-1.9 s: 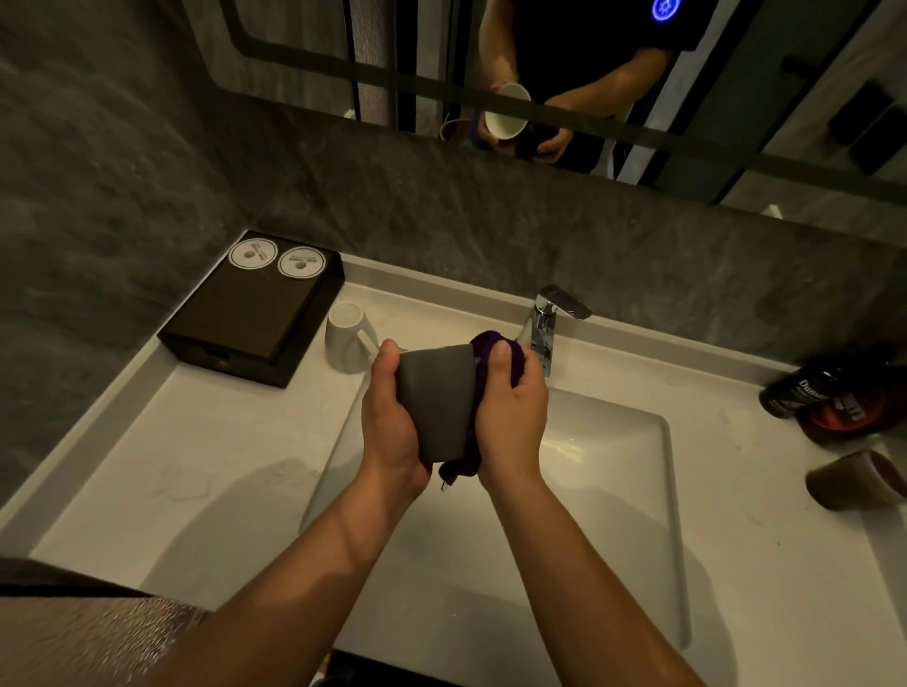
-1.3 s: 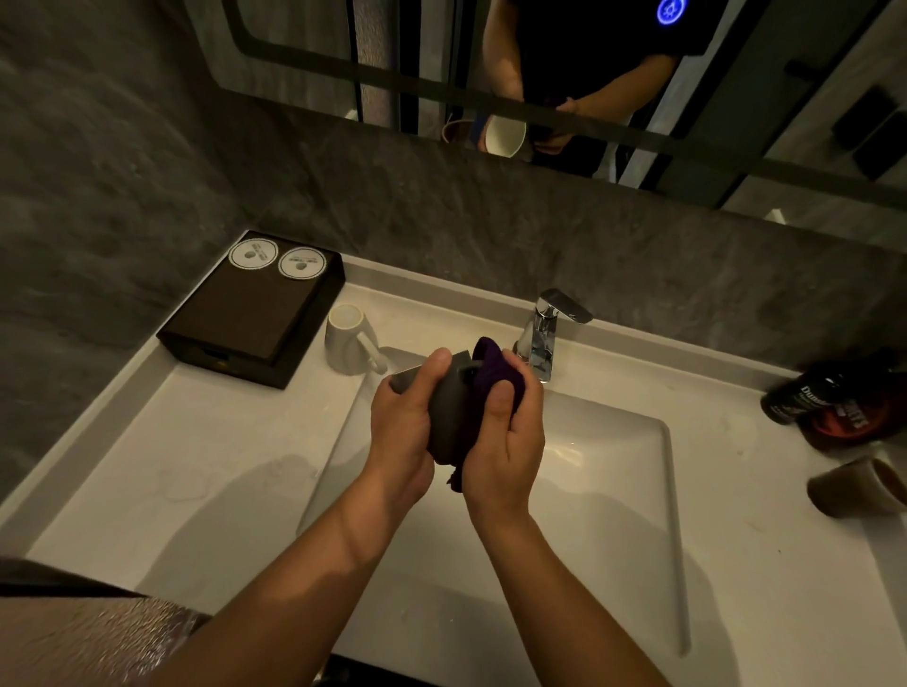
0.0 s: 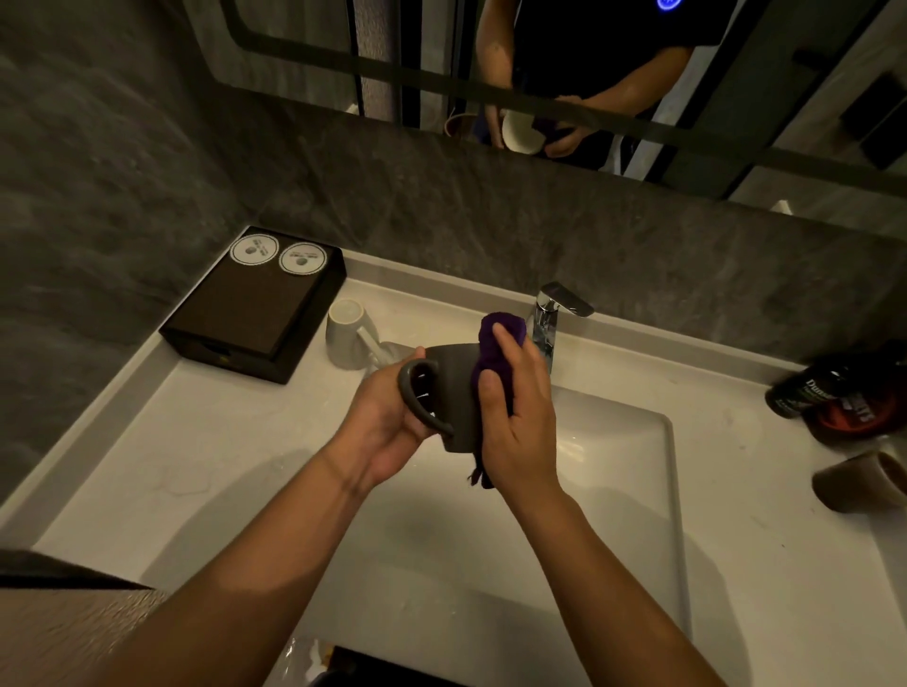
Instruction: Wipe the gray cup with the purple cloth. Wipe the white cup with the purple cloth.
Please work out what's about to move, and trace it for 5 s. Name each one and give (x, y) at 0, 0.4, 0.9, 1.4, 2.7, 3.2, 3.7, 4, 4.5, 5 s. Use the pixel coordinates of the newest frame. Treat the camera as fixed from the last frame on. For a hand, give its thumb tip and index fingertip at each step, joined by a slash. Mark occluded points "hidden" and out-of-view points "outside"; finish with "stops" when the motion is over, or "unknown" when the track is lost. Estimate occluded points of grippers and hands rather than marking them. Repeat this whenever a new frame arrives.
dark gray mug: (453, 397) (472, 403) (466, 414) (477, 372) (444, 307) stops
white mug: (351, 334) (351, 334) (351, 334) (351, 334) (351, 334) (351, 334) (356, 327) (351, 350) (363, 375) (370, 391)
purple cloth: (495, 371) (506, 382) (495, 374) (505, 426) (482, 401) (475, 403) (441, 414) (417, 400) (398, 405) (396, 409)
left hand: (422, 351)/(453, 359) (461, 374)/(471, 375) (491, 386)/(481, 374) (468, 352)/(461, 355) (471, 317)/(416, 296) (463, 318)/(404, 282) (377, 321)/(349, 305) (350, 334)/(330, 322) (337, 371)/(343, 352) (344, 355)/(375, 370)
right hand: (489, 369)/(499, 327) (511, 355)/(499, 329) (499, 368)/(492, 332) (525, 350)/(488, 353) (496, 370)/(494, 364) (491, 372)/(487, 366) (453, 379)/(448, 373) (425, 370)/(422, 354) (412, 356)/(402, 349) (347, 414)/(378, 370)

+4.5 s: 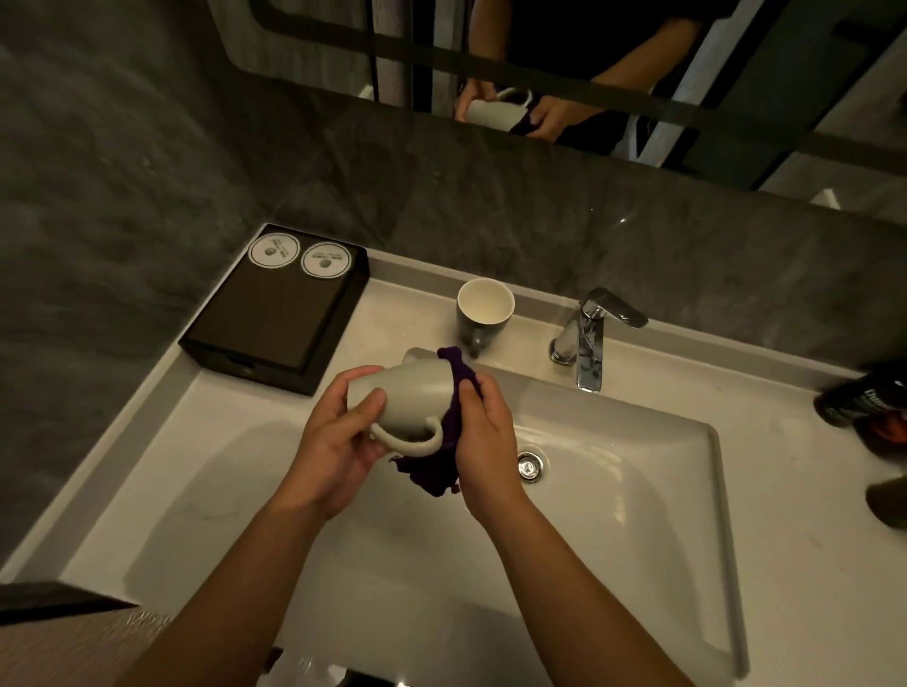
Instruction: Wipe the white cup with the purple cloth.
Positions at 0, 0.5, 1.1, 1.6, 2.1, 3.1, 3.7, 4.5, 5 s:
white mug: (407, 398) (413, 413) (414, 408) (436, 421) (453, 413) (462, 419) (461, 416) (467, 425) (475, 419)
purple cloth: (446, 432) (454, 446) (477, 432) (484, 423) (505, 422) (519, 421) (506, 432) (523, 446) (532, 421)
left hand: (381, 396)/(383, 372) (388, 378)/(415, 388) (387, 383)/(400, 378) (416, 389)/(425, 392) (436, 393)/(435, 386) (446, 390)/(431, 373) (435, 373)/(441, 390) (427, 373)/(446, 397) (426, 385)/(439, 367)
right hand: (461, 378)/(449, 369) (404, 455)/(431, 400) (470, 423)/(489, 403) (476, 419)/(476, 411) (497, 398)/(494, 411) (485, 405)/(492, 402) (499, 429)/(482, 418) (493, 442)/(500, 425) (512, 417)/(509, 407)

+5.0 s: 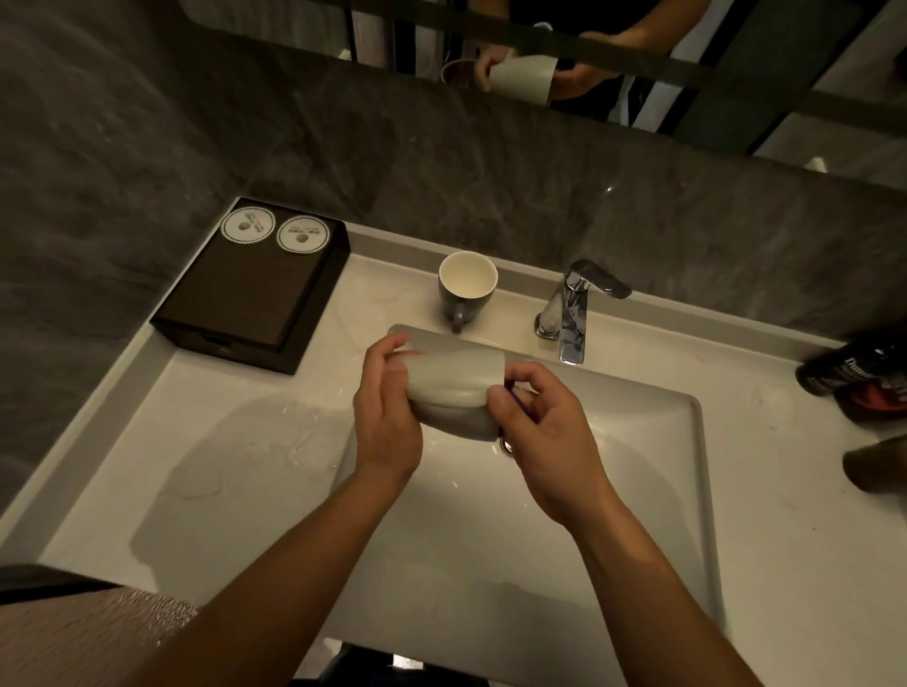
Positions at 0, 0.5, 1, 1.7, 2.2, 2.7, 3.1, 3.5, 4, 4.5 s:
white mug: (453, 392) (459, 402) (454, 399) (469, 388) (463, 399) (463, 394) (468, 402) (477, 399) (476, 395) (475, 425)
purple cloth: (510, 394) (506, 406) (495, 415) (511, 406) (513, 413) (516, 400) (514, 420) (518, 409) (524, 395) (516, 381)
left hand: (403, 360)/(417, 341) (434, 363)/(424, 356) (426, 350)/(428, 354) (442, 345)/(453, 363) (429, 340)/(447, 360) (406, 338)/(436, 342) (441, 359)/(451, 366) (442, 338)/(453, 350) (447, 351)/(447, 345) (466, 387)/(468, 399)
right hand: (490, 389)/(487, 380) (483, 405)/(480, 382) (461, 424)/(469, 393) (476, 417)/(485, 388) (472, 423)/(483, 390) (480, 407)/(485, 394) (514, 387)/(489, 393) (494, 404)/(495, 384) (496, 397)/(495, 387) (499, 433)/(498, 406)

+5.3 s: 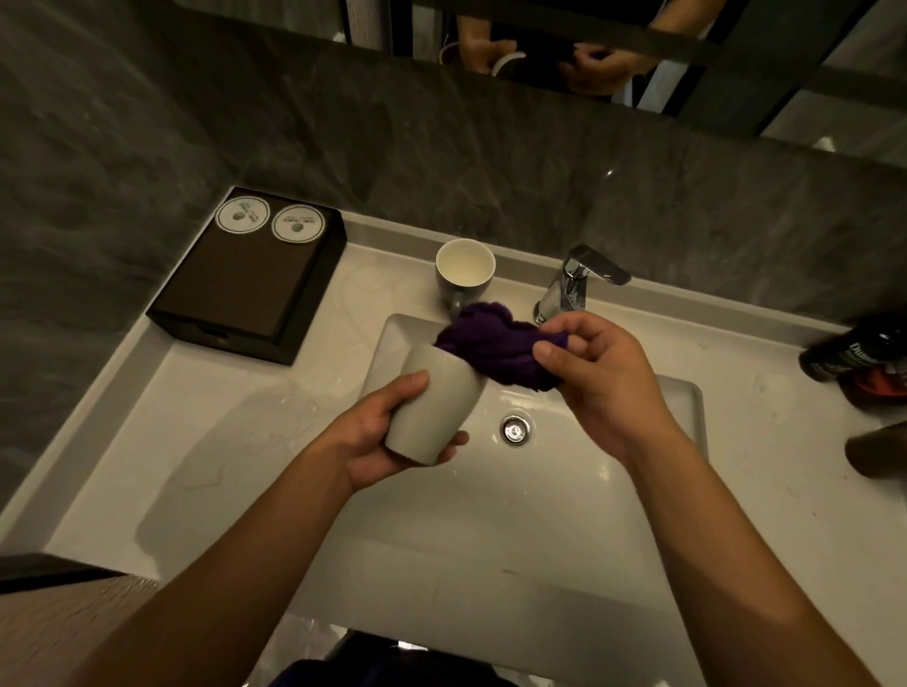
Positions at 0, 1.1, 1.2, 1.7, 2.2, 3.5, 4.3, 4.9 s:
white mug: (435, 404) (438, 360) (420, 348) (428, 355) (423, 350) (456, 380) (439, 373) (427, 363)
purple cloth: (499, 346) (484, 326) (456, 340) (472, 342) (461, 363) (518, 341) (488, 341) (474, 341)
left hand: (438, 389)/(458, 390) (436, 330)/(464, 327) (419, 320)/(453, 319) (409, 312)/(436, 316) (422, 317)/(425, 322) (440, 327)/(431, 333) (418, 320)/(448, 327) (410, 321)/(460, 325)
right hand: (534, 355)/(540, 332) (482, 344)/(505, 290) (451, 375)/(468, 315) (468, 358)/(489, 303) (462, 373)/(481, 323) (518, 328)/(530, 306) (463, 351)/(504, 300) (462, 362)/(488, 302)

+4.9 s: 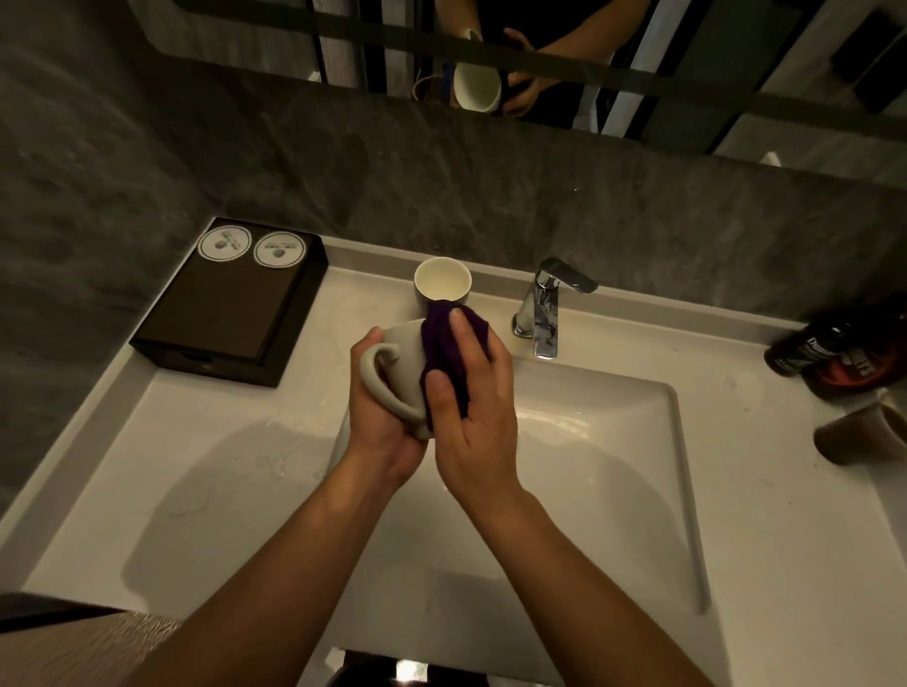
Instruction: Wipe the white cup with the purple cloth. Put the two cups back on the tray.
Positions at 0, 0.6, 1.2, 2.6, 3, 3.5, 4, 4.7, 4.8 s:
white mug: (407, 373) (442, 374) (401, 337) (365, 285) (357, 282) (358, 285) (356, 292) (230, 205) (213, 202)
purple cloth: (449, 348) (468, 320) (463, 347) (479, 314) (473, 323) stops
left hand: (389, 333)/(437, 335) (450, 374)/(455, 358) (426, 340)/(384, 327) (397, 300)/(337, 271) (321, 376)/(297, 348) (217, 411)/(172, 388) (217, 413)/(172, 392) (215, 405)/(167, 383) (217, 406)/(167, 385)
right hand: (438, 368)/(459, 311) (471, 323)/(474, 276) (471, 334)/(458, 318) (475, 322)/(487, 298) (380, 336)/(394, 335) (353, 315)/(357, 328) (357, 321)/(358, 335) (232, 239)/(237, 249) (216, 234)/(222, 245)

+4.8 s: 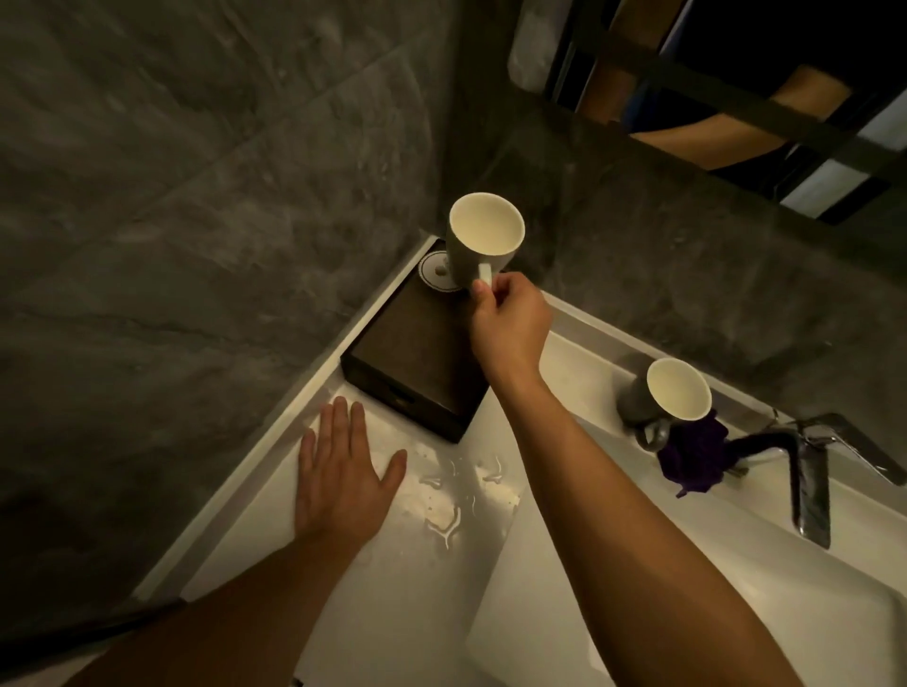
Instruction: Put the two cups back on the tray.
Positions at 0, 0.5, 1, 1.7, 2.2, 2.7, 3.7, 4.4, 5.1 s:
dark gray mug: (665, 397) (665, 397) (665, 397) (665, 397) (666, 395) (620, 362) (518, 263) stops
white mug: (482, 241) (452, 237) stops
right hand: (478, 279)/(479, 290) (449, 265)/(453, 281) (451, 283)/(463, 288) (653, 434)/(663, 441) (656, 426)/(648, 438) (613, 394)/(605, 405) (507, 286)/(503, 307) (445, 272)/(448, 268) (429, 267)/(435, 266)

